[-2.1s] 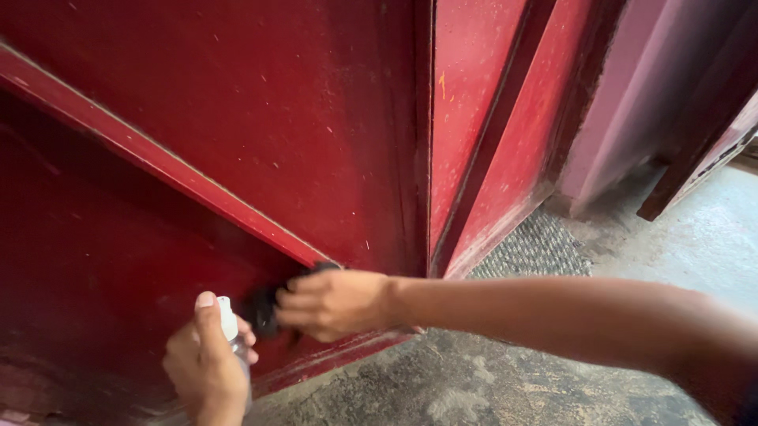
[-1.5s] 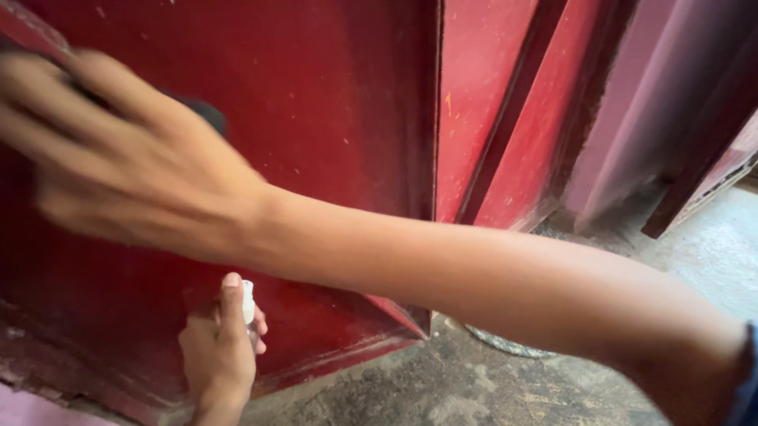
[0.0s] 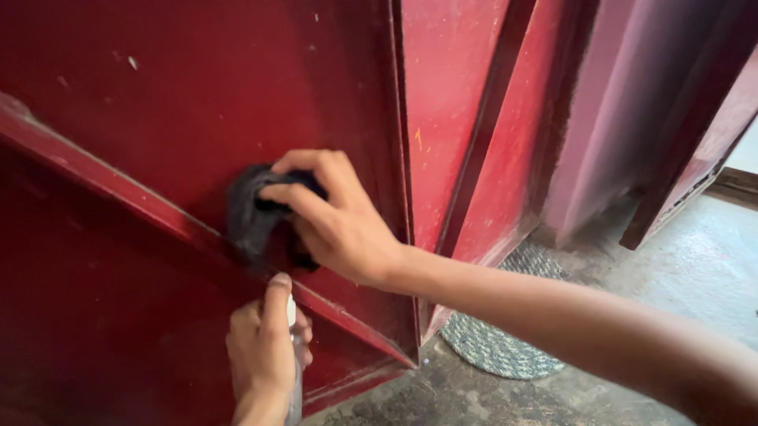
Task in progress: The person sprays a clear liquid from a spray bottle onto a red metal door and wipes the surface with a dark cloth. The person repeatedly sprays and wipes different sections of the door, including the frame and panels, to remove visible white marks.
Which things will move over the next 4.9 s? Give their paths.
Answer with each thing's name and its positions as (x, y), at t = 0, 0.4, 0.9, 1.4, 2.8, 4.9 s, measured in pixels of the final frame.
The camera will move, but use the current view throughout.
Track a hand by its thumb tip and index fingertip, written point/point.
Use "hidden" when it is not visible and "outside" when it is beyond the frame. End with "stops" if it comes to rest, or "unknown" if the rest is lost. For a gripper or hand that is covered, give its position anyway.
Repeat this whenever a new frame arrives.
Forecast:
clear spray bottle with white nozzle: (294, 361) (292, 358) (270, 383) (294, 387) (317, 383) outside
dark cloth: (267, 215) (270, 238) (342, 321) hidden (366, 336) hidden
left hand: (283, 270)/(300, 328) (268, 273)/(297, 331) (233, 301)/(278, 347) (246, 293)/(293, 339) (298, 283)/(330, 344) outside
right hand: (312, 229)/(286, 208) (310, 257)/(284, 238) (372, 340)/(352, 326) (90, 180)/(32, 147) (413, 365)/(405, 345) outside

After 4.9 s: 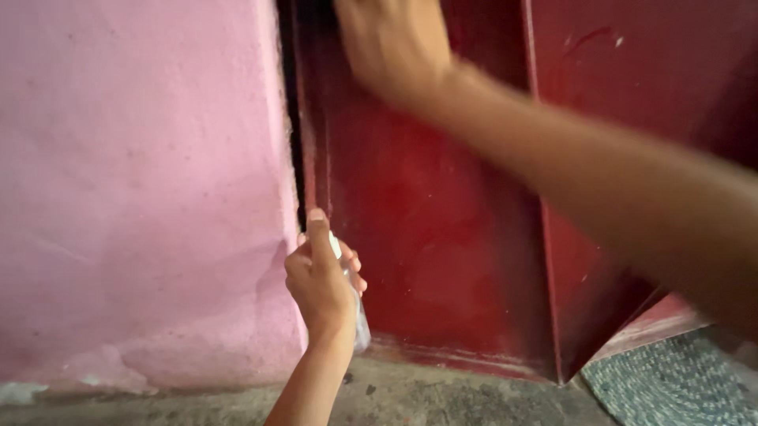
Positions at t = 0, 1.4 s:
clear spray bottle with white nozzle: (352, 296) (442, 279)
left hand: (313, 209)/(343, 261) (441, 195)/(445, 253)
right hand: (359, 67)/(347, 41) (622, 151)/(629, 138)

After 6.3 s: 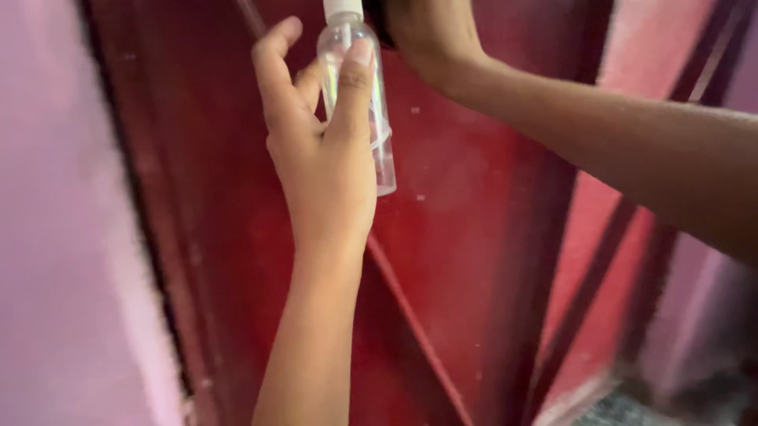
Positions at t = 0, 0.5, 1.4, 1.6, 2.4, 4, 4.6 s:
clear spray bottle with white nozzle: (359, 95) (222, 228) (245, 414) (272, 379) (624, 302) (592, 204) (562, 190)
dark cloth: (377, 18) (323, 258) hidden hidden (636, 199) (577, 217) (579, 195)
left hand: (358, 61)/(303, 35) (216, 191)/(177, 171) (214, 375)/(212, 323) (250, 354)/(247, 297) (623, 285)/(610, 222) (598, 212)/(587, 175) (574, 193)/(550, 190)
right hand: (393, 4)/(397, 20) (259, 299)/(244, 290) outside outside (672, 176)/(673, 175) (583, 227)/(580, 213) (585, 203)/(570, 200)

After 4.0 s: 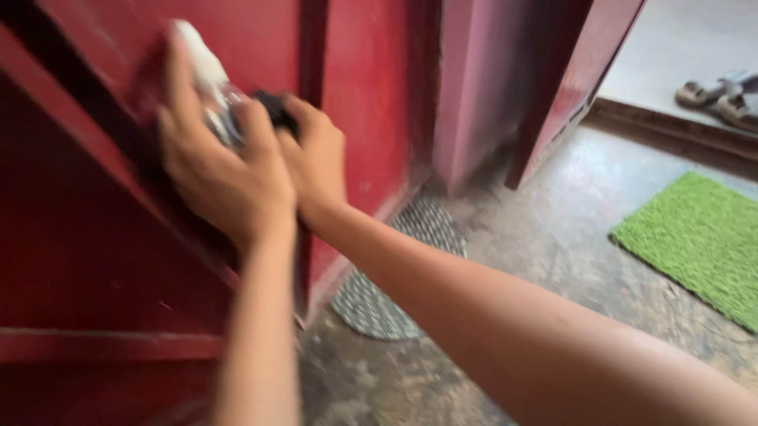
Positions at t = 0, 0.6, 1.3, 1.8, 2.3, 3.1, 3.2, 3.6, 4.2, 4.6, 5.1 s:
clear spray bottle with white nozzle: (223, 104) (217, 77) (258, 58) (282, 52) (263, 42) (268, 65) (257, 70) (275, 76) (250, 55) (262, 34) (246, 42)
dark cloth: (275, 112) (273, 74) outside outside (291, 106) outside outside outside outside outside (293, 77)
left hand: (243, 115)/(183, 51) (238, 77)/(198, 81) (273, 19)/outside (291, 10)/outside outside (233, 17)/outside outside outside outside outside outside
right hand: (284, 127)/(283, 104) (276, 88)/(273, 82) (283, 26)/outside outside (312, 115)/(282, 89) outside outside outside outside outside (299, 123)/(261, 82)

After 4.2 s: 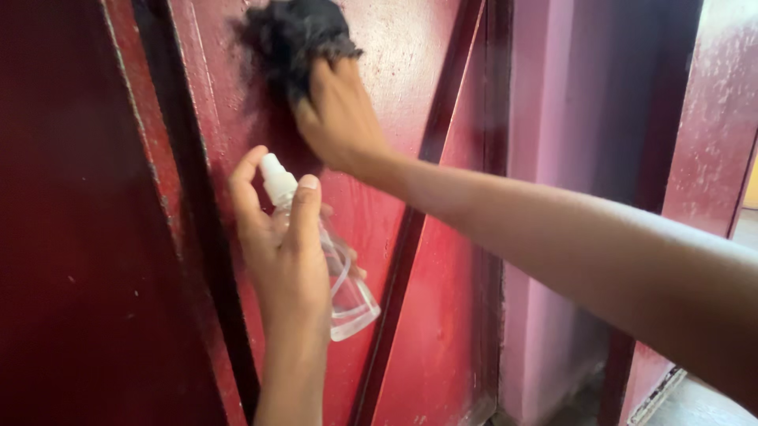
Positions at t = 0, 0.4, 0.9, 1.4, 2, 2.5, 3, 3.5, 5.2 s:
clear spray bottle with white nozzle: (324, 251) (337, 239) (324, 242) (344, 249) (364, 284) (370, 252) (304, 224) (290, 229) (341, 249)
dark cloth: (302, 47) (275, 74) (360, 258) (234, 85) (415, 193) (402, 119) (327, 208) (309, 201) (402, 86)
left hand: (311, 187)/(269, 158) (325, 167)/(277, 138) (319, 176)/(272, 142) (339, 179)/(297, 142) (368, 225)/(340, 200) (369, 187)/(325, 147) (313, 137)/(270, 88) (295, 159)/(252, 114) (346, 183)/(312, 148)
right hand: (301, 95)/(314, 69) (298, 109)/(288, 71) (356, 297)/(333, 259) (283, 136)/(267, 80) (406, 231)/(406, 209) (392, 139)/(389, 102) (308, 251)/(293, 215) (289, 236)/(271, 232) (401, 85)/(402, 76)

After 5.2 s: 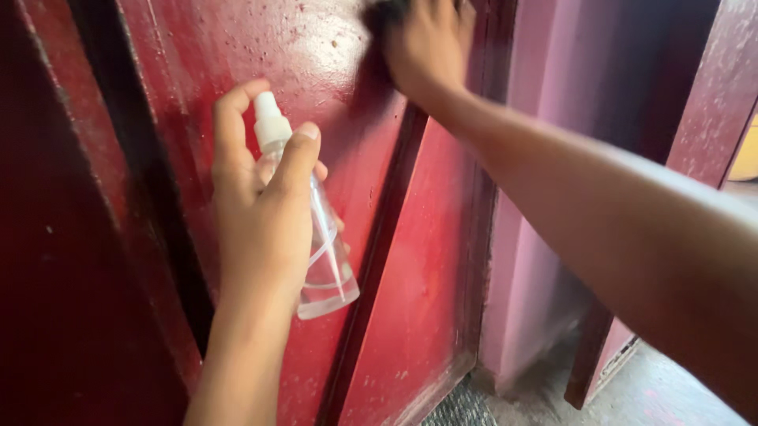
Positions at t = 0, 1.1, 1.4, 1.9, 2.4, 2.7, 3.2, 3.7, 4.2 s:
clear spray bottle with white nozzle: (308, 211) (333, 253) (327, 266) (307, 260) (297, 275) (275, 267) (252, 289) (241, 240) (273, 273)
dark cloth: (388, 21) (409, 99) (367, 265) (386, 129) (332, 357) outside (298, 389) (265, 164) outside
left hand: (312, 131)/(271, 86) (344, 205)/(317, 172) (337, 209)/(309, 178) (320, 209)/(292, 176) (309, 220)/(280, 188) (284, 198)/(252, 166) (263, 230)/(232, 196) (243, 175)/(188, 125) (282, 212)/(254, 178)
right hand: (387, 20)/(389, 8) (393, 145)/(401, 104) (346, 318)/(343, 275) (361, 180)/(370, 129) (333, 404)/(330, 384) outside (306, 410)/(286, 392) (247, 215)/(253, 195) outside

